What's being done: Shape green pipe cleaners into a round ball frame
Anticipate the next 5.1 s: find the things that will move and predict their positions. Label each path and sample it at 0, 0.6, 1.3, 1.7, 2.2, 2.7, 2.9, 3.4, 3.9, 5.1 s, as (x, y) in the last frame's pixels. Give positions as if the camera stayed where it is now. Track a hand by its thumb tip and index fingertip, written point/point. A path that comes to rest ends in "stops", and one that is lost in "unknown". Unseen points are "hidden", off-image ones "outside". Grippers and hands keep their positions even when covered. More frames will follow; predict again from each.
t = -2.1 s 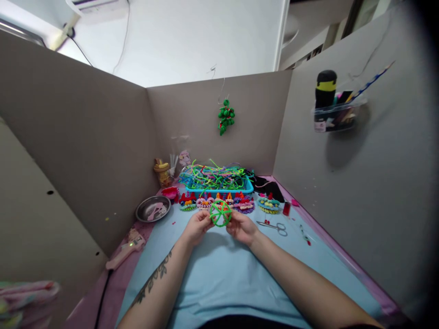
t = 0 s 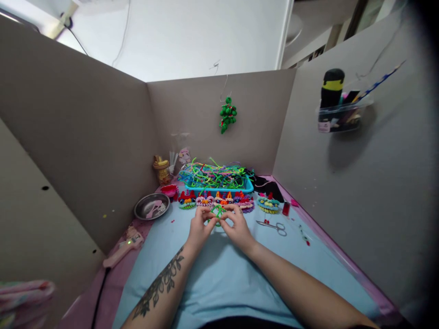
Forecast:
green pipe cleaner ball frame: (218, 215) (218, 214) (219, 221) (220, 223) (220, 222) (222, 225) (222, 225) (223, 227) (222, 226) (216, 213)
left hand: (217, 220)/(209, 212) (217, 218)/(207, 215) (215, 221)/(213, 221) (215, 223)/(212, 221) (216, 222)/(214, 222) (217, 223)/(215, 223) (217, 223)/(214, 222) (219, 225)/(217, 223) (219, 226)/(218, 226) (208, 217)/(209, 215)

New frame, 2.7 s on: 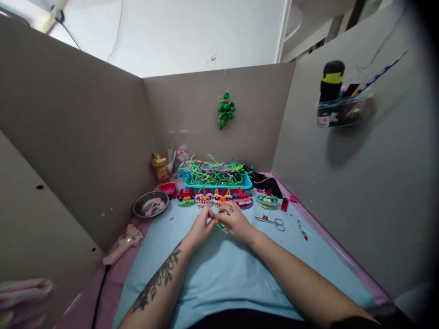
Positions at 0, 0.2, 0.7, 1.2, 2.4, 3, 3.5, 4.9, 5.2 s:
green pipe cleaner ball frame: (221, 222) (220, 222) (221, 223) (221, 222) (214, 209) (210, 212) (214, 214) (219, 215) (217, 216)
left hand: (216, 220)/(213, 219) (215, 220)/(213, 218) (217, 221)/(215, 220) (218, 222)/(217, 223) (206, 214)/(208, 212) (204, 207)/(202, 209) (209, 210)/(207, 214) (218, 217)/(220, 217) (217, 215)/(218, 219)
right hand: (221, 220)/(215, 220) (221, 221)/(215, 221) (221, 219)/(222, 222) (221, 218)/(221, 223) (222, 213)/(220, 213) (224, 209)/(220, 207) (225, 210)/(225, 206) (220, 216)/(221, 216) (218, 218)/(219, 218)

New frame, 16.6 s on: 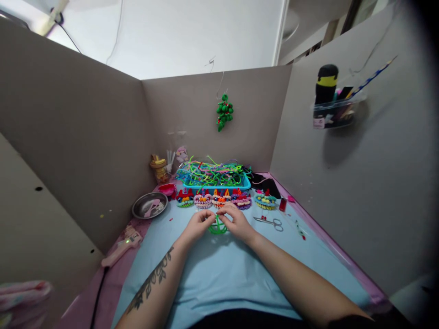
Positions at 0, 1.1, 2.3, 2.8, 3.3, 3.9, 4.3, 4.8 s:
green pipe cleaner ball frame: (217, 224) (213, 214) (213, 213) (209, 210) (212, 210) stops
left hand: (216, 217)/(215, 221) (206, 208)/(209, 211) (204, 210)/(206, 209) (200, 208)/(203, 207) (203, 208)/(206, 210) (217, 217)/(214, 216) stops
right hand: (220, 217)/(218, 217) (226, 208)/(223, 196) (224, 213)/(221, 206) (221, 215)/(221, 213) (222, 219)/(218, 219) (222, 215)/(223, 218) (222, 218)/(220, 218) (221, 218)/(219, 218)

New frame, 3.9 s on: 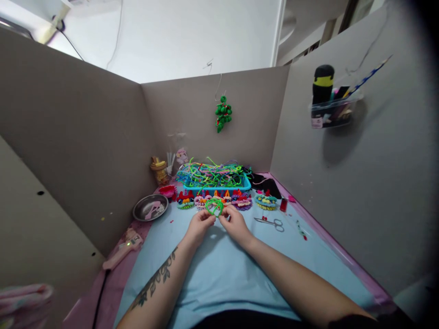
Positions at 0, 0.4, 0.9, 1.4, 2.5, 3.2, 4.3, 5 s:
left hand: (217, 218)/(215, 218) (220, 219)/(218, 216) (219, 220)/(217, 217) (217, 218)/(216, 214) (206, 210)/(205, 206) (213, 214)/(216, 211) stops

